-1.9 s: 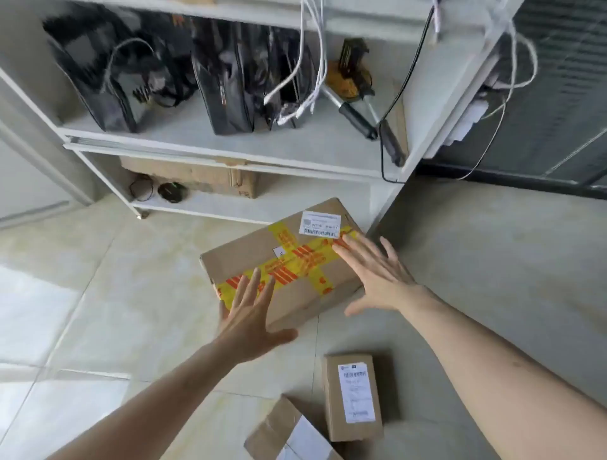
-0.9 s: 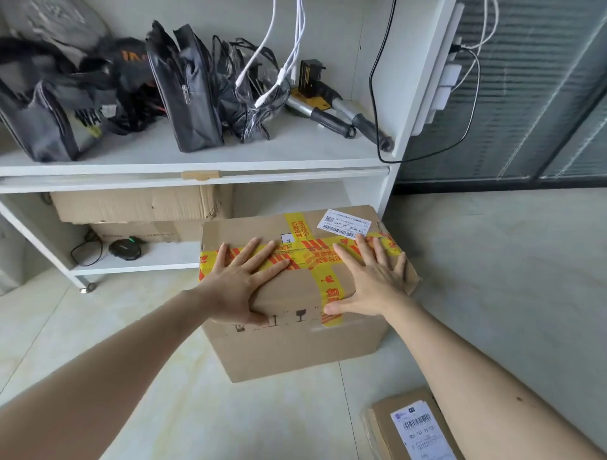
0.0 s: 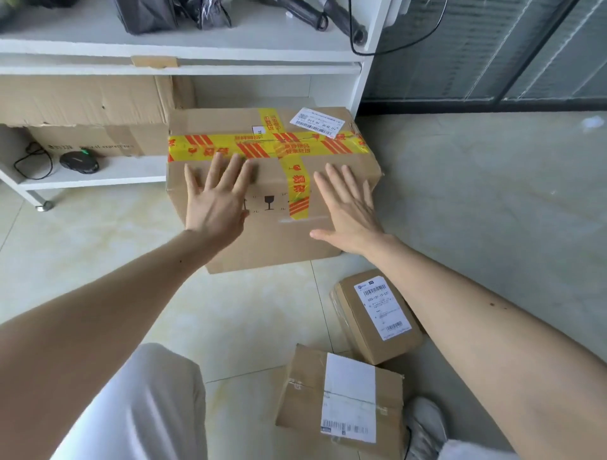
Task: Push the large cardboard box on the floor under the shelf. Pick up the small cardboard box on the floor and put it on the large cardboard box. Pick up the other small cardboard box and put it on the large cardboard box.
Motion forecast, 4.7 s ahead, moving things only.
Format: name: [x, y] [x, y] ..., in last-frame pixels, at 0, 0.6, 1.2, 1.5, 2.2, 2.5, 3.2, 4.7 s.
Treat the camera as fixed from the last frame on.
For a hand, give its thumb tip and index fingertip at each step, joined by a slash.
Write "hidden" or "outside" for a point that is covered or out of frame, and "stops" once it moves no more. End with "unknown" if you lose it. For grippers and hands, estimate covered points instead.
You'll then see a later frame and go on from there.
small cardboard box with clear tape and wide white label: [341, 398] [340, 403] [302, 363] [281, 315] [234, 104] [220, 99] [227, 109] [227, 109]
small cardboard box with blue tape: [377, 315] [377, 315] [377, 315] [377, 315] [377, 315] [377, 315] [377, 315] [461, 232]
left hand: [249, 209]/[246, 157] [307, 384]/[265, 425] [289, 341]/[242, 359] [282, 295]/[228, 286] [237, 92]/[194, 53] [227, 83]/[190, 59] [287, 38]/outside [463, 242]/[404, 192]
right hand: [311, 231]/[319, 170] [311, 372]/[316, 338] [290, 324]/[297, 316] [286, 262]/[294, 268] [261, 45]/[291, 83] [242, 67]/[257, 66] [319, 67]/[341, 56] [469, 225]/[475, 222]

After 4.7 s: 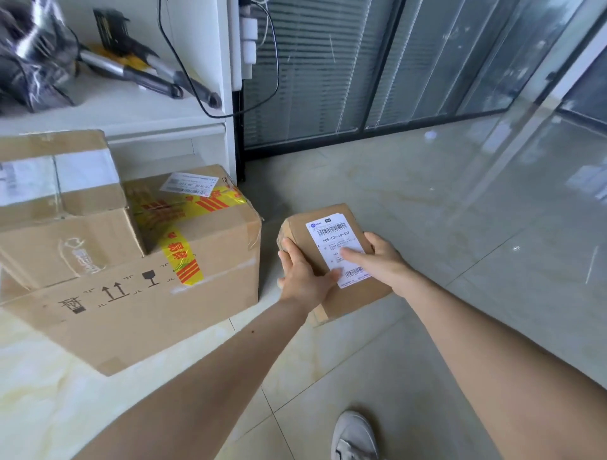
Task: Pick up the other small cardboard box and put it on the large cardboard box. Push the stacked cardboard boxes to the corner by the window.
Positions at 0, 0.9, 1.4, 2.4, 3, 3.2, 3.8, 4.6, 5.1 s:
large cardboard box with yellow tape: [152, 275] [152, 275] [152, 275] [149, 285] [187, 278] [233, 270] [307, 227] [325, 156] [310, 130]
small cardboard box with clear tape and wide white label: [59, 204] [59, 204] [59, 204] [59, 204] [109, 197] [180, 188] [286, 150] [314, 99] [301, 80]
small cardboard box with blue tape: [334, 261] [188, 174] [190, 176] [190, 176] [226, 177] [278, 175] [355, 153] [355, 100] [333, 81]
left hand: [341, 267]/[284, 235] [189, 167]/[164, 138] [151, 129]/[97, 72] [69, 302]/[22, 239] [102, 296]/[99, 238] [169, 276]/[142, 214] [258, 227]/[243, 172] [291, 155]/[279, 120] [282, 127]/[270, 92]
right hand: [340, 252]/[347, 247] [200, 149]/[211, 152] [228, 140]/[239, 145] [226, 252]/[235, 195] [260, 253]/[271, 202] [301, 253]/[315, 206] [368, 232]/[381, 203] [365, 159]/[372, 135] [342, 130]/[348, 105]

